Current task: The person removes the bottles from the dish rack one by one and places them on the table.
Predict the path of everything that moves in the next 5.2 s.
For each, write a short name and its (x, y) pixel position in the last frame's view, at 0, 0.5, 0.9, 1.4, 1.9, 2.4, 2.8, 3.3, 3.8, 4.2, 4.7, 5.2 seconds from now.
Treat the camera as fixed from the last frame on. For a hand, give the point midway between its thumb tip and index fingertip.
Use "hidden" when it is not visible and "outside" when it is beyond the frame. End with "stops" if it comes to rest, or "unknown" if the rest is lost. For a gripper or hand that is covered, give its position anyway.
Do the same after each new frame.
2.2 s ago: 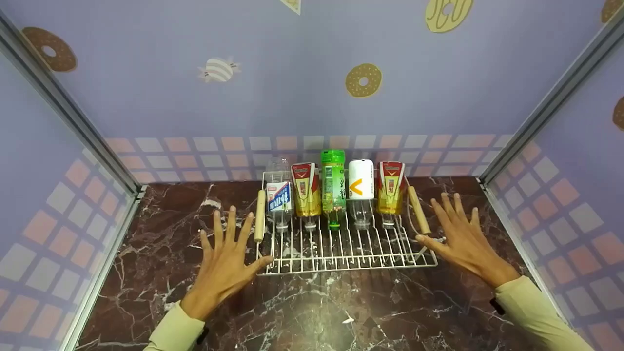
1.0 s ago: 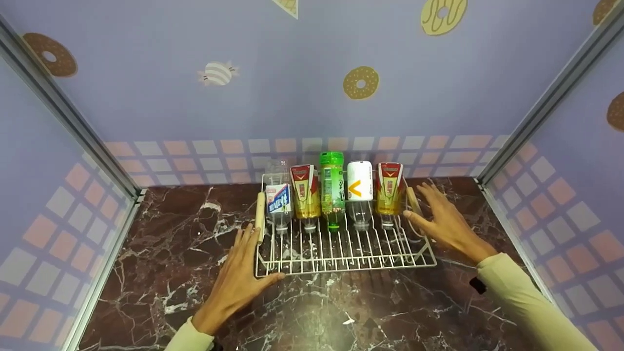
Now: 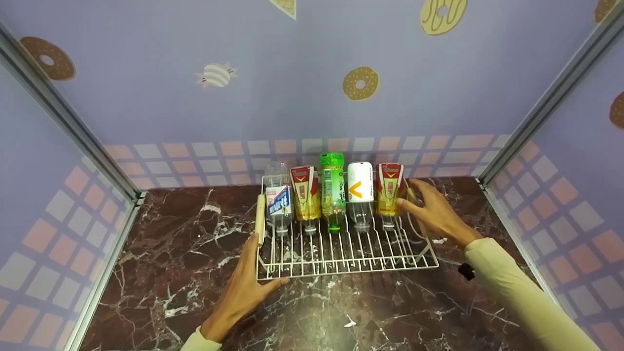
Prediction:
red and yellow labeled plastic bottle: (389, 194) (389, 194) (389, 194) (389, 194) (389, 193) (391, 192) (390, 195) (389, 204) (381, 214) (372, 217) (359, 225) (353, 232)
right hand: (402, 185) (392, 183) (391, 181) (385, 182) (383, 184) (386, 182) (388, 185) (387, 194) (379, 205) (370, 214) (358, 223) (355, 230)

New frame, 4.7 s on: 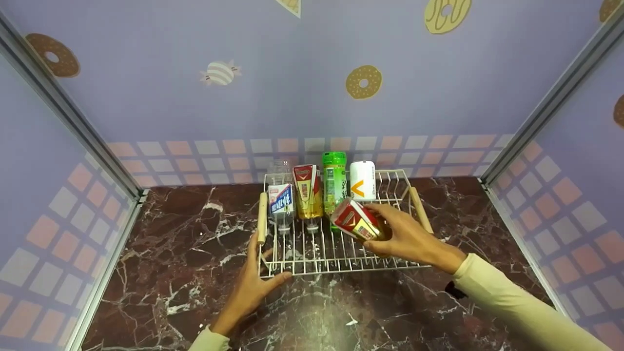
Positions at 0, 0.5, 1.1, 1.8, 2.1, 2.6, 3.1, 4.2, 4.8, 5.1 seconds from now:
red and yellow labeled plastic bottle: (362, 223) (355, 230) (353, 235) (350, 239) (349, 242) (347, 246) (345, 253) (342, 253) stops
left hand: (270, 246) (270, 247) (267, 245) (275, 235) (290, 240) (308, 246) (320, 244) (336, 254) (339, 256) (339, 258)
right hand: (361, 222) (357, 228) (354, 233) (350, 236) (350, 239) (346, 244) (342, 250) (337, 255) (334, 257) (333, 258)

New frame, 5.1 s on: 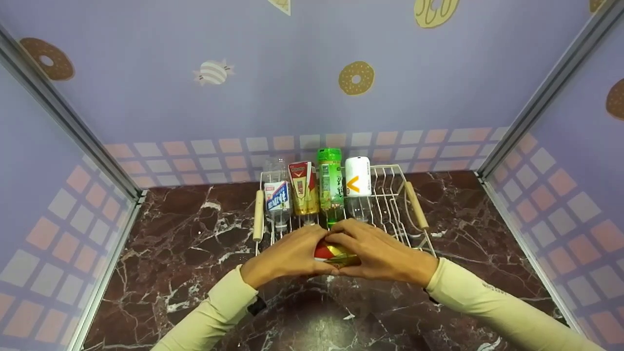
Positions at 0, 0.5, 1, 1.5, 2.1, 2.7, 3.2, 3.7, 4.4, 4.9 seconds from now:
red and yellow labeled plastic bottle: (333, 251) (330, 249) (324, 249) (310, 243) (300, 231) (279, 219) (259, 215) (247, 214) (239, 215) (233, 215)
left hand: (335, 253) (327, 253) (320, 252) (308, 244) (292, 234) (273, 222) (256, 218) (245, 215) (238, 216) (233, 216)
right hand: (328, 253) (335, 248) (339, 244) (343, 235) (347, 230) (352, 227) (360, 223) (365, 220) (370, 217) (371, 215)

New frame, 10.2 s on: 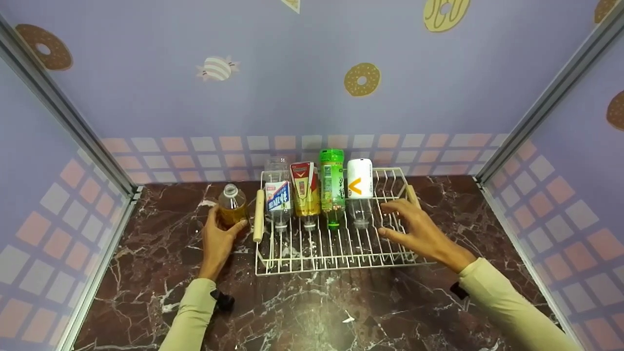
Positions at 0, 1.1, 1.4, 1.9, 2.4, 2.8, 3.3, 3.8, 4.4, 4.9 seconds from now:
left hand: (232, 208) (227, 213) (226, 218) (226, 227) (230, 239) (236, 245) (243, 251) (253, 257) (259, 253) (263, 246)

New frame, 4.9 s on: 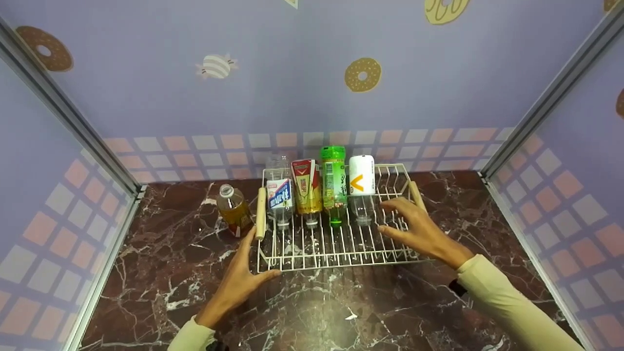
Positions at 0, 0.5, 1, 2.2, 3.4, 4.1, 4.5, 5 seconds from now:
right hand: (377, 213) (376, 211) (376, 204) (374, 195) (371, 189) (368, 186) stops

